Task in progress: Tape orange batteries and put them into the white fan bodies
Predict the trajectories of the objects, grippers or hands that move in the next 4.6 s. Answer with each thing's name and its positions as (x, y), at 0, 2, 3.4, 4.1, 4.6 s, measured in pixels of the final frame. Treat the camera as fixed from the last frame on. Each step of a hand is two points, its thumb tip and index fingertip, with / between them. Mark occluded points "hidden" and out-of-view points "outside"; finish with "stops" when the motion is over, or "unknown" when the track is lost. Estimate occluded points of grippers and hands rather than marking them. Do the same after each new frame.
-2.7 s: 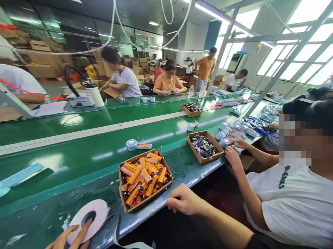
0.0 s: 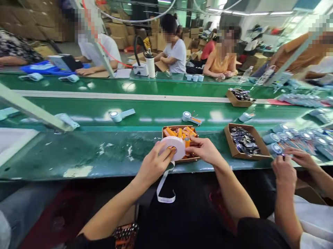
white tape roll: (173, 148) (138, 150) stops
orange battery: (187, 143) (211, 124) (175, 116) (180, 116) (185, 119)
white fan body: (121, 115) (165, 117) (172, 114) (176, 115) (179, 117)
white fan body with battery: (190, 118) (190, 118) (209, 116) (213, 116) (215, 119)
left hand: (167, 155)/(175, 150) (161, 119)/(161, 119) (169, 111)/(168, 113) (172, 111)/(172, 113) (167, 119)/(167, 115)
right hand: (185, 148)/(182, 143) (209, 124)/(214, 118) (216, 117)/(218, 117) (217, 120)/(222, 120) (221, 115)/(225, 113)

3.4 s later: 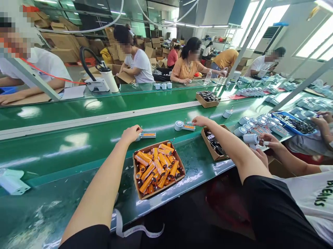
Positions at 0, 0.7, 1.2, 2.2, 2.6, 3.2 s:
white tape roll: (102, 200) (102, 200) (102, 200) (72, 246) (115, 212) (128, 208)
orange battery: (148, 135) (154, 133) (158, 138) stops
white fan body: (143, 135) (149, 134) (151, 138) stops
left hand: (141, 130)/(140, 132) (144, 130)/(144, 131) (137, 142)/(137, 137) outside/(82, 246) (113, 233)/(117, 218) (115, 233)/(129, 214)
right hand: (191, 125)/(192, 124) (193, 128)/(198, 126) (195, 122)/(198, 120) outside (148, 174)/(147, 171) (150, 177)/(147, 167)

